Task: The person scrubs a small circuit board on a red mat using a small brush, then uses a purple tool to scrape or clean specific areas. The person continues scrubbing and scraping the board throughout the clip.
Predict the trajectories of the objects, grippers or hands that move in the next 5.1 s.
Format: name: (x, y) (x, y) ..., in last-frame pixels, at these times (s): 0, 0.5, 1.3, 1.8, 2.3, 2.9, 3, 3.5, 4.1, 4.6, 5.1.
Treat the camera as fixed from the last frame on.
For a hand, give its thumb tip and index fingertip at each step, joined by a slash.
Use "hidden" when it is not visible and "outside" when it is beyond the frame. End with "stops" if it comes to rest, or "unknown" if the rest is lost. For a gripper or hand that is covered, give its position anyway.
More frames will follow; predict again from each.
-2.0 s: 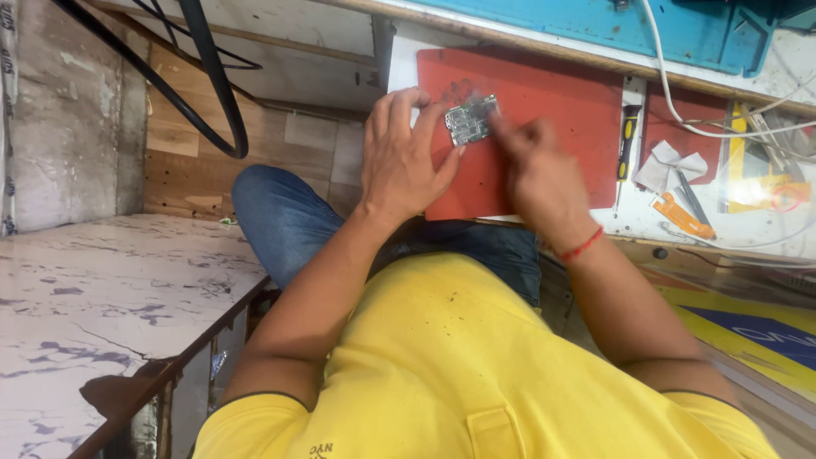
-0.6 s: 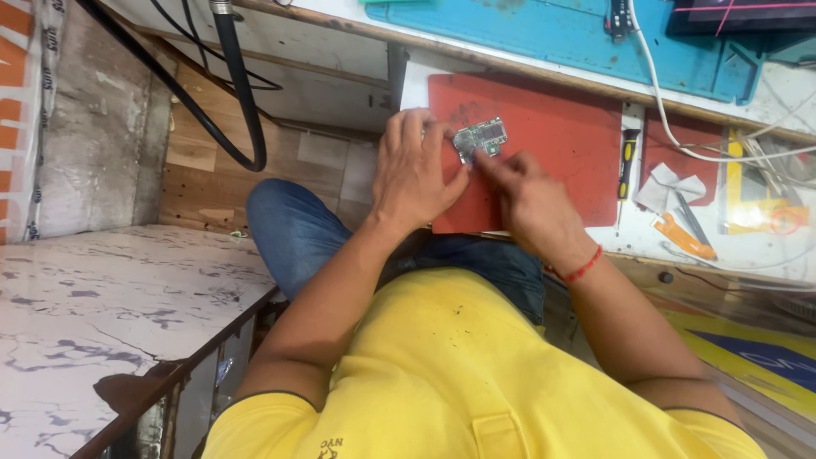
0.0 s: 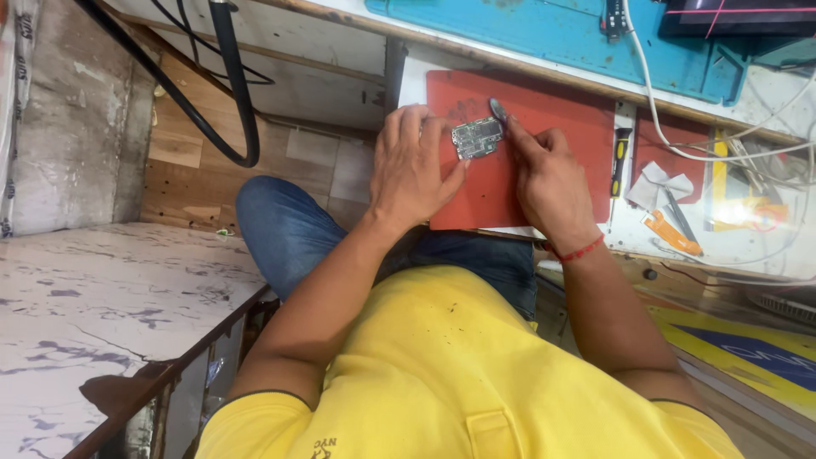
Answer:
small circuit board: (478, 138) (479, 137) (478, 139) (477, 139) (481, 145) (485, 160) (480, 143) (478, 158) (487, 144) stops
purple-handled toothbrush: (506, 121) (506, 119) (502, 129) (490, 146) (489, 152) (493, 165) (497, 132) (493, 151) (483, 162) stops
left hand: (466, 167)/(449, 128) (466, 166)/(451, 127) (467, 166)/(452, 127) (463, 167)/(450, 127) (463, 170)/(450, 130) (472, 178)/(471, 121) (467, 172)/(457, 131) (465, 181)/(459, 137) (468, 173)/(463, 129) (464, 170)/(457, 126) (464, 169)/(456, 127)
right hand: (520, 169)/(503, 134) (521, 166)/(503, 131) (526, 173)/(498, 138) (519, 182)/(487, 146) (521, 183)/(487, 146) (522, 188)/(491, 144) (524, 184)/(498, 143) (519, 186)/(495, 151) (516, 191)/(495, 155) (512, 184)/(483, 147) (512, 181)/(487, 146)

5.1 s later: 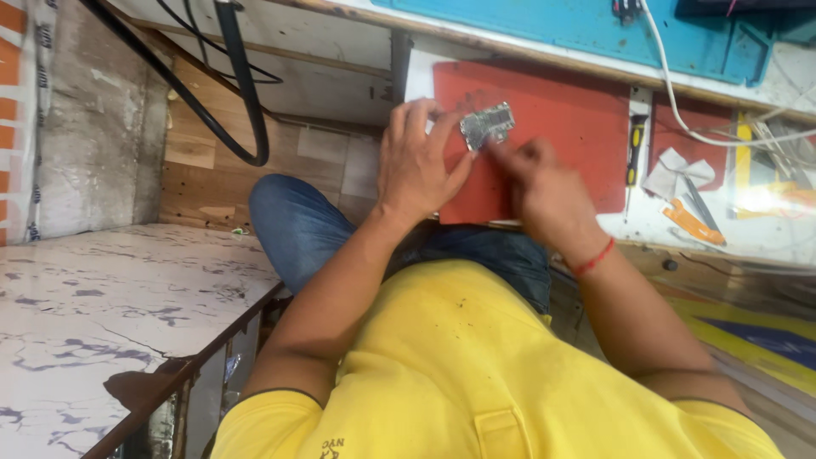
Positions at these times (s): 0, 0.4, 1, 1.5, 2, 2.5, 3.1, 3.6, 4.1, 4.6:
small circuit board: (487, 125) (484, 123) (481, 122) (480, 122) (477, 119) (473, 123) (483, 123) (482, 147) stops
purple-handled toothbrush: (490, 143) (493, 136) (504, 117) (500, 109) (506, 103) (495, 109) (483, 136) (487, 152) (485, 154) (490, 148)
left hand: (467, 155)/(457, 111) (464, 154)/(454, 114) (467, 151)/(456, 113) (466, 152)/(455, 114) (465, 151)/(452, 113) (464, 151)/(454, 112) (470, 155)/(461, 101) (468, 171)/(456, 137) (465, 168)/(449, 134) (466, 167)/(448, 132)

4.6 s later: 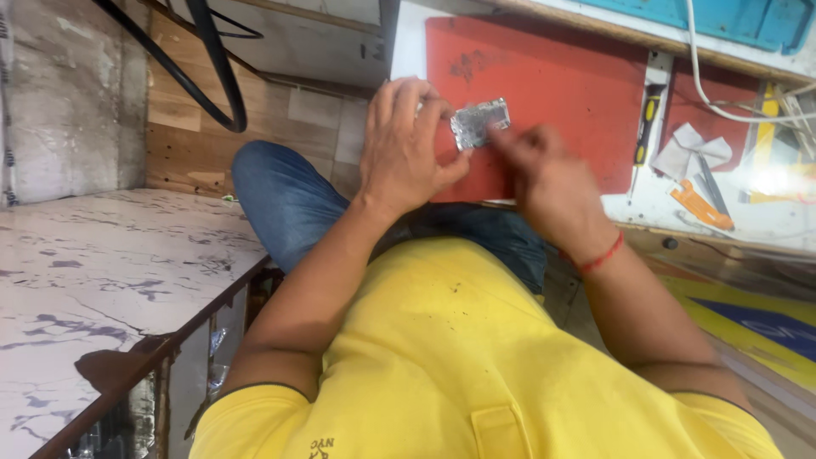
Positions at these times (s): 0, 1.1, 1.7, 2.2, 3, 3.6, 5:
purple-handled toothbrush: (488, 130) (514, 106) (475, 141) (474, 134) (492, 108) (460, 117) (498, 98)
right hand: (516, 161)/(487, 125) (536, 160)/(515, 116) (510, 168)/(483, 132) (511, 171)/(482, 130) (519, 164)/(488, 122) (504, 173)/(469, 131) (523, 168)/(495, 123)

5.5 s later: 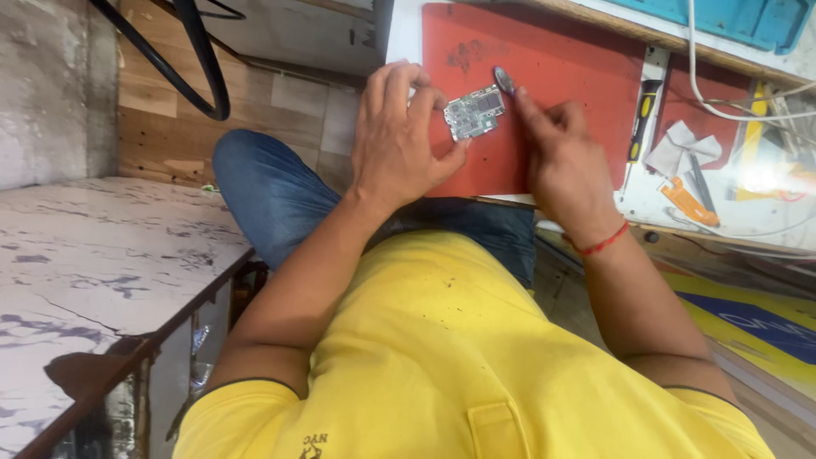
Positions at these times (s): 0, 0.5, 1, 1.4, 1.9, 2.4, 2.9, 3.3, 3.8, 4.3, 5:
small circuit board: (473, 112) (471, 115) (472, 105) (471, 104) (471, 104) (471, 104) (471, 104) (466, 107) (462, 92) (473, 97) (474, 107)
purple-handled toothbrush: (514, 93) (490, 89) (493, 119) (465, 109) (484, 122) (462, 147) (458, 136) (450, 103) (445, 121) stops
left hand: (465, 142)/(440, 107) (462, 143)/(442, 106) (460, 132)/(445, 94) (460, 139)/(469, 139) (462, 156)/(468, 146) (444, 160)/(445, 143) (426, 165)/(431, 144) (420, 138)/(428, 121) (409, 151)/(430, 124) (405, 148)/(427, 123) (422, 147)/(423, 134)
right hand: (542, 150)/(520, 101) (521, 154)/(499, 106) (516, 140)/(506, 100) (459, 171)/(475, 126) (478, 135)/(476, 106) (487, 139)/(476, 113) (498, 107)/(481, 100) (478, 114)/(485, 81) (487, 122)/(485, 74) (492, 120)/(494, 81) (490, 122)/(495, 85)

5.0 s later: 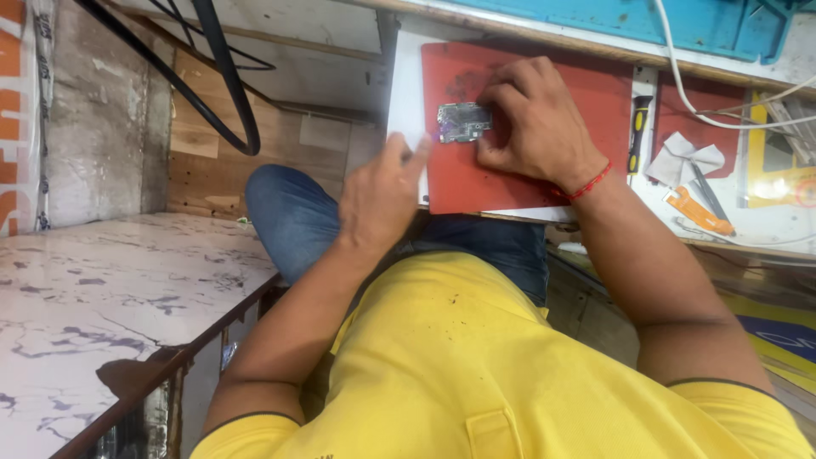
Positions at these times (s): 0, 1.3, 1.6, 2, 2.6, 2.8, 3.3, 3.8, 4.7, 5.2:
small circuit board: (464, 121) (443, 117) (443, 119) (439, 110) (440, 106) (440, 106) (444, 121) (447, 117) (466, 136) (465, 145)
purple-handled toothbrush: (439, 131) (434, 135) (447, 123) (434, 125) (428, 115) (430, 117) (422, 144) (417, 127) (424, 153) (423, 160)
left hand: (422, 161)/(422, 149) (401, 164)/(414, 150) (419, 154)/(425, 140) (407, 168)/(417, 145) (404, 157)/(411, 144) (407, 158)/(417, 145) (395, 162)/(412, 138) (388, 163)/(401, 143) (407, 188)/(416, 167) (405, 194)/(417, 171)
right hand: (485, 135)/(486, 100) (475, 128)/(472, 94) (473, 126)/(472, 91) (473, 125)/(474, 93) (473, 122)/(475, 90) (473, 124)/(476, 94) (475, 121)/(478, 86) (463, 140)/(459, 95) (484, 159)/(470, 117) (480, 162)/(463, 120)

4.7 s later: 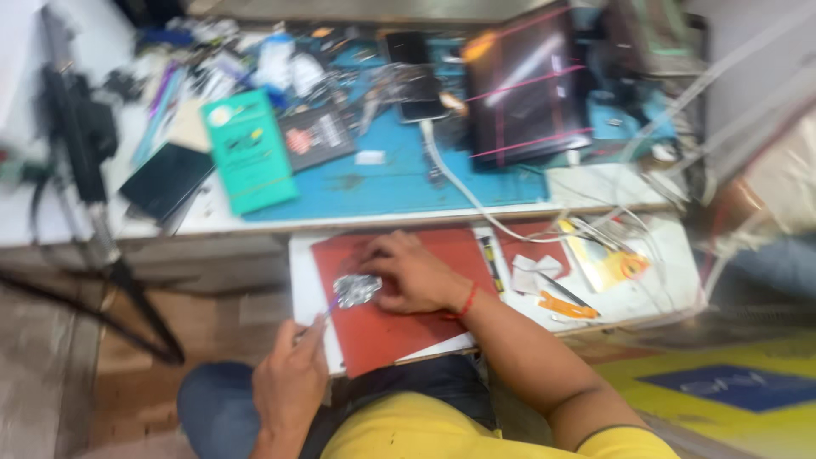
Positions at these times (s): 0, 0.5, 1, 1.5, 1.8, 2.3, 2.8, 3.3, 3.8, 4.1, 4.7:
small circuit board: (357, 289) (358, 296) (364, 294) (365, 286) (364, 294) (355, 278) (345, 268) stops
purple-handled toothbrush: (333, 306) (334, 311) (350, 318) (358, 312) (345, 318) (324, 300) (324, 292) (323, 292) (329, 288) (331, 275) (318, 290)
left hand: (324, 339)/(328, 319) (324, 343)/(331, 322) (335, 347)/(345, 323) (340, 345)/(345, 327) (330, 341)/(337, 329) (313, 321)/(321, 305) (300, 314)/(308, 297) (300, 314)/(309, 295) (308, 318)/(315, 298) (318, 306)/(324, 291) (294, 315)/(304, 296)
right hand: (381, 299)/(361, 271) (380, 301)/(357, 273) (387, 303)/(368, 276) (386, 305)/(365, 276) (386, 305)/(366, 278) (380, 284)/(363, 258) (367, 279)/(349, 255) (365, 279)/(350, 256) (364, 278)/(350, 252) (360, 278)/(347, 250) (367, 272)/(344, 252)

